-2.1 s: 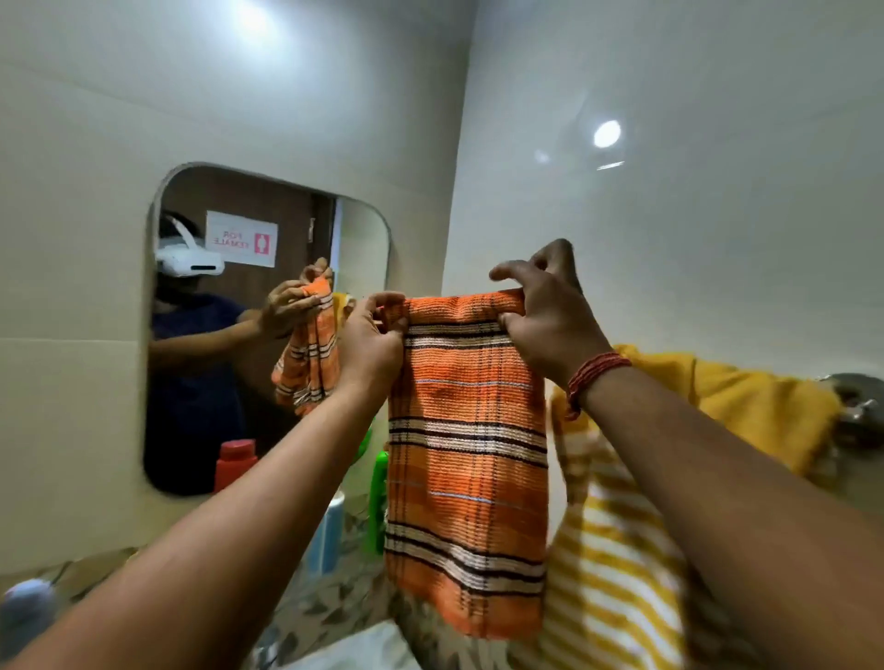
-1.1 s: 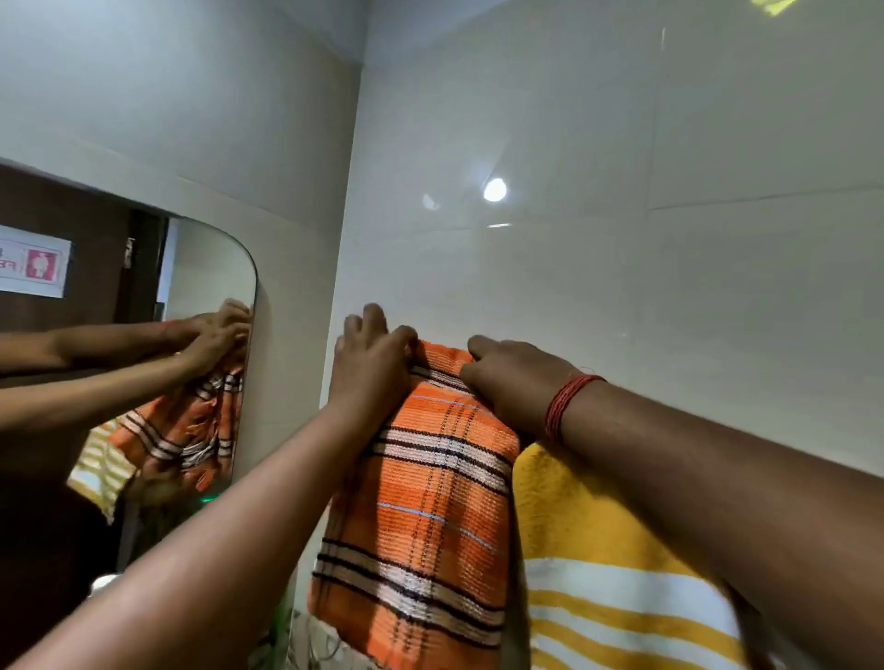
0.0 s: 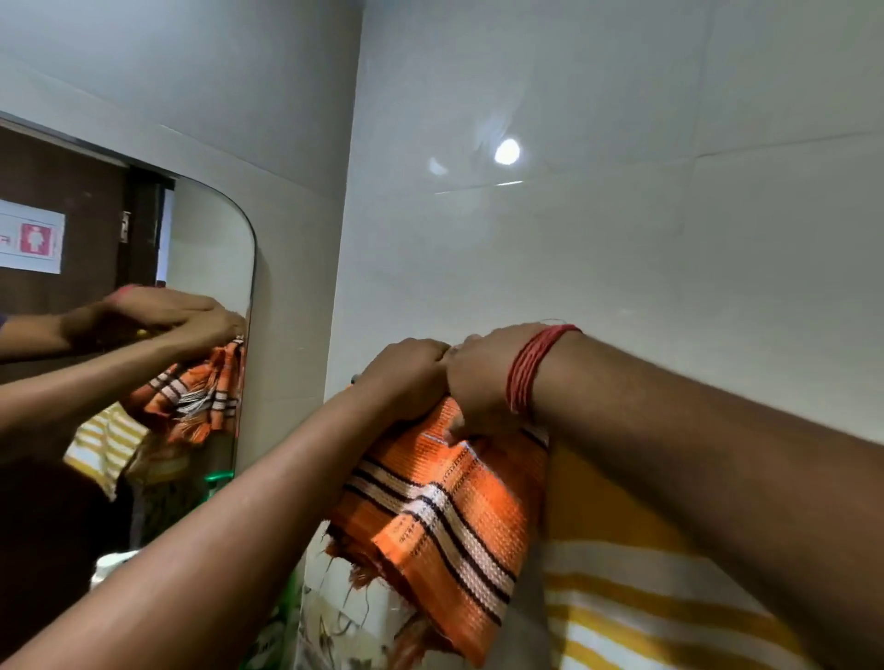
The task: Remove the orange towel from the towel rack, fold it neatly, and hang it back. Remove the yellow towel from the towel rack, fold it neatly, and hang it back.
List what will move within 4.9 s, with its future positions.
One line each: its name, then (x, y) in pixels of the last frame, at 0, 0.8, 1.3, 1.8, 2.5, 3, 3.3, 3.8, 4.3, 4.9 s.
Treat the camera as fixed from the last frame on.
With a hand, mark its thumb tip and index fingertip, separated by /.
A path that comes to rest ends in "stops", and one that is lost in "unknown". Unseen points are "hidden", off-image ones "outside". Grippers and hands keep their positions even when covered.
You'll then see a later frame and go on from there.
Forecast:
orange striped towel: (435, 514) (460, 484) (457, 493) stops
yellow and white striped towel: (642, 580) (642, 580) (642, 580) (673, 619) (696, 637) (679, 640) (654, 663) outside outside hidden
left hand: (460, 359)/(452, 367) (414, 366)/(417, 381) (829, 602)/(713, 500) (847, 657)/(844, 650) outside outside unknown
right hand: (428, 432)/(459, 392) (534, 477)/(538, 408) outside outside outside outside unknown

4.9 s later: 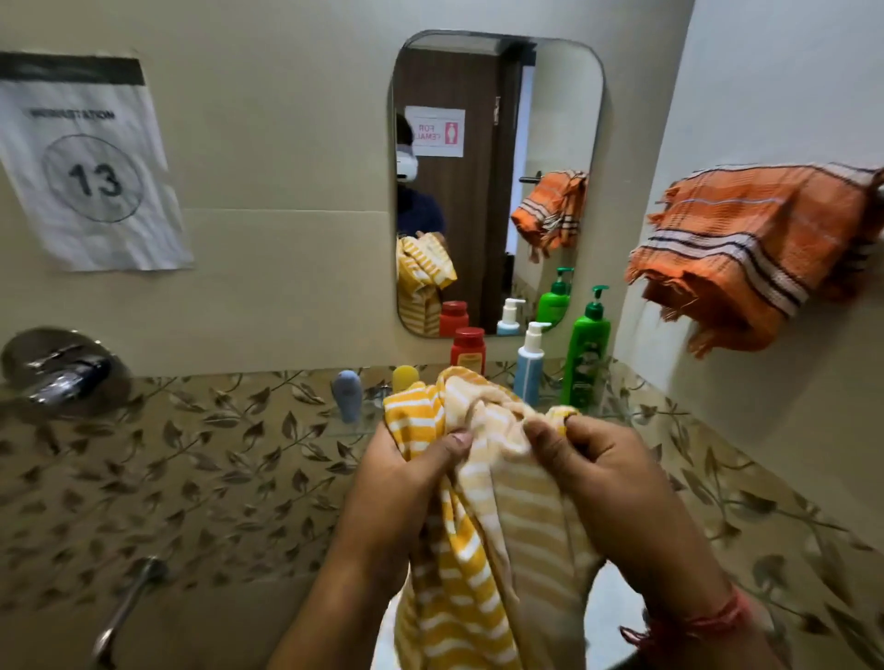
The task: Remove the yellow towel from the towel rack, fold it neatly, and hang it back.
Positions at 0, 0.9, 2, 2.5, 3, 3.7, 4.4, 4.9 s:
yellow and white striped towel: (490, 525) (653, 569) (570, 579) (604, 494) (584, 481) (504, 495) (495, 529) (491, 525)
left hand: (476, 427)/(455, 407) (606, 481)/(515, 432) (546, 428)/(537, 418) (480, 419)/(499, 413) (457, 439)/(469, 458) (276, 437)/(268, 472) (455, 412)/(433, 438) (462, 360)/(440, 341)
right hand: (527, 415)/(536, 471) (733, 400)/(668, 405) (574, 375)/(542, 362) (697, 264)/(700, 263) (649, 289)/(641, 307) (643, 290)/(637, 296) (481, 397)/(476, 398) (465, 385)/(470, 367)

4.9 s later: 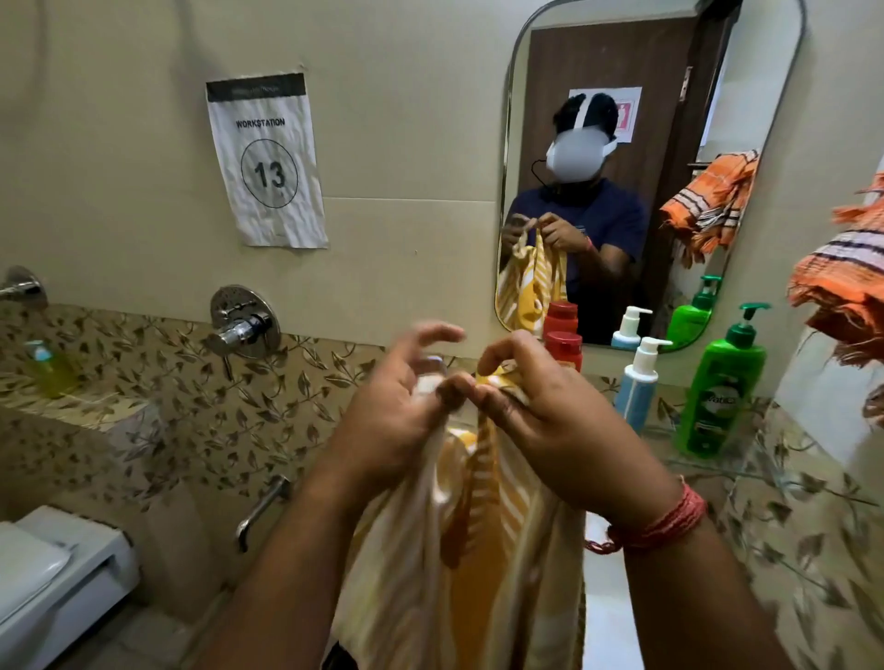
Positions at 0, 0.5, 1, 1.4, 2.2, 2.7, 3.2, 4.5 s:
yellow and white striped towel: (470, 546) (484, 498) (513, 523) (508, 548) (447, 546) (483, 538) (474, 500) (440, 539)
left hand: (463, 362)/(463, 338) (378, 331)/(377, 346) (377, 366)/(396, 358) (474, 396)/(467, 415) (475, 377)/(480, 394) (494, 454)/(508, 382) (361, 336)/(377, 348) (462, 381)/(474, 393)
right hand: (471, 389)/(481, 371) (558, 397)/(562, 411) (563, 421)/(581, 428) (505, 425)/(525, 434) (466, 416)/(467, 408) (469, 388)/(449, 404) (553, 417)/(536, 423) (500, 454)/(456, 423)

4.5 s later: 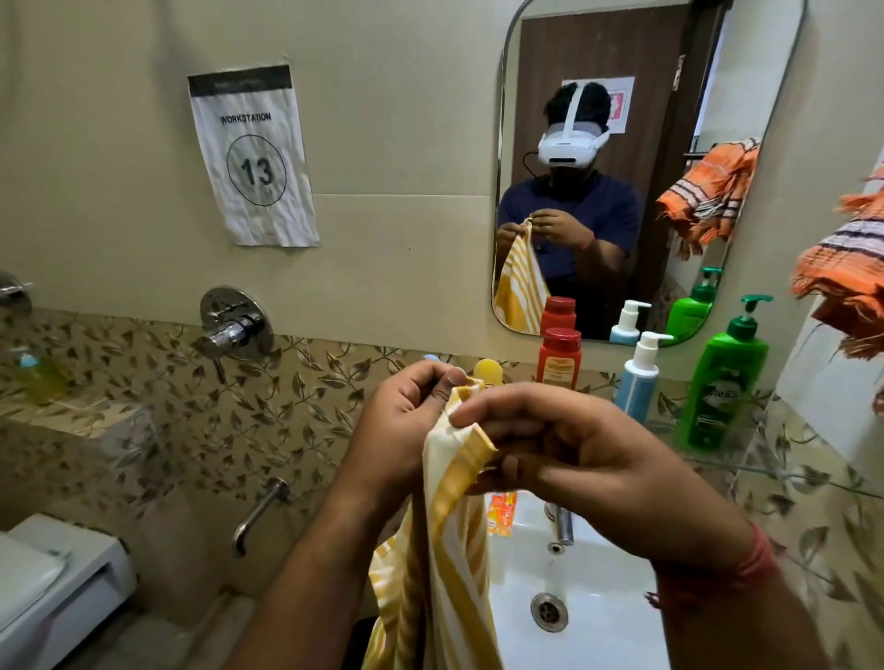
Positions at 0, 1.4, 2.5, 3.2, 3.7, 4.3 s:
yellow and white striped towel: (442, 553) (493, 567) (474, 604) (449, 641) outside outside
left hand: (460, 383)/(474, 396) (474, 430)/(484, 412) (446, 457)/(440, 442) (413, 459)/(430, 456) (455, 544)/(448, 521) (414, 490)/(427, 485)
right hand: (503, 463)/(456, 431) (488, 422)/(506, 440) (450, 503)/(442, 531) (448, 519)/(427, 553) (470, 518)/(443, 549) (435, 593)/(414, 608)

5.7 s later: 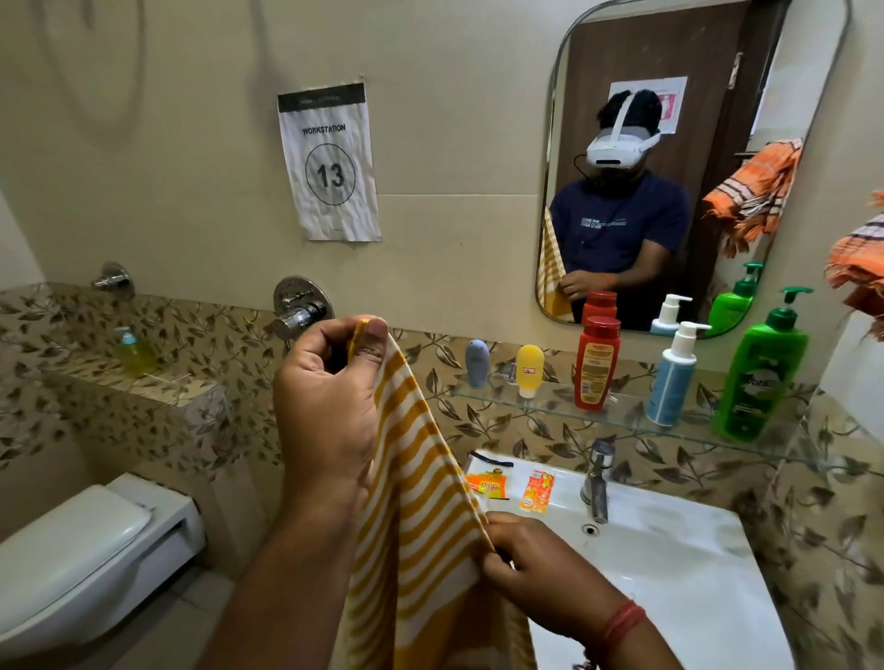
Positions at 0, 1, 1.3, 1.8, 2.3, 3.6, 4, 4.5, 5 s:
yellow and white striped towel: (421, 539) (521, 595) (508, 566) (483, 568) (506, 570) (464, 509) (485, 499) (512, 519) (510, 515)
left hand: (376, 321)/(371, 323) (517, 470)/(503, 485) (442, 408)/(454, 433) (323, 393)/(335, 394) (438, 423)/(410, 395) (399, 384)/(408, 402) (416, 381)/(421, 394) (464, 360)/(490, 367) (513, 400)/(524, 393)
right hand: (480, 546)/(476, 563) (512, 465)/(534, 498) (552, 505)/(565, 545) (578, 526)/(579, 542) (558, 466)/(556, 493) (556, 467)/(567, 488) (597, 422)/(591, 429) (519, 433)/(505, 417) (520, 424)/(516, 422)

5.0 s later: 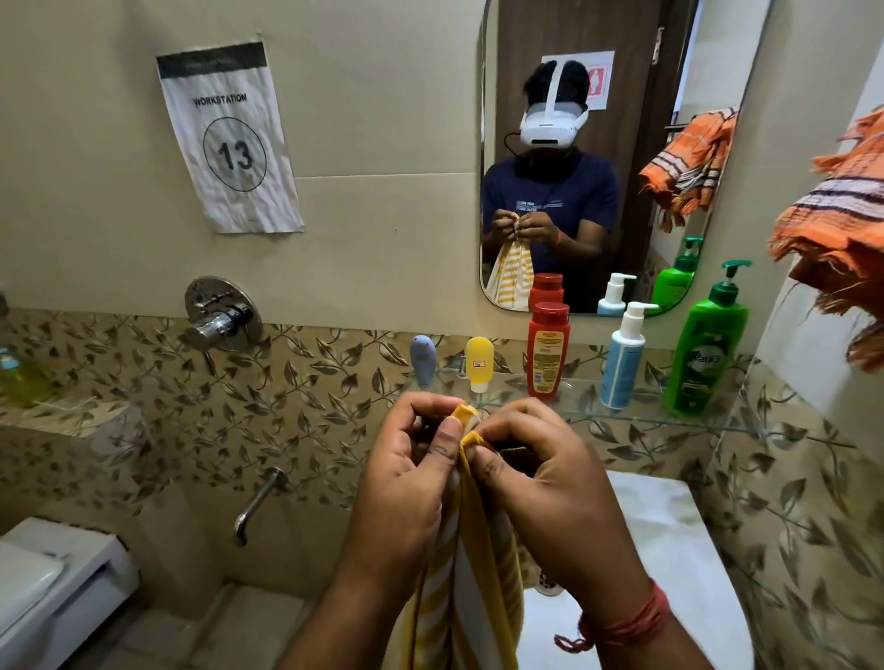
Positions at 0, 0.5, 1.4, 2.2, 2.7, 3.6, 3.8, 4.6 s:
yellow and white striped towel: (463, 566) (458, 571) (480, 568) (418, 537) (401, 528) (432, 539) stops
left hand: (458, 422)/(470, 411) (461, 427)/(470, 420) (469, 438)/(482, 429) (312, 369)/(305, 361) (263, 368)/(253, 362) (259, 393)/(251, 387) (267, 389)/(259, 384) (271, 387)/(263, 381)
right hand: (468, 448)/(463, 447) (469, 450)/(470, 456) (476, 442)/(487, 448) (482, 517)/(485, 524) (522, 531)/(491, 522) (536, 528)/(508, 488) (531, 530)/(534, 516) (574, 525)/(592, 519)

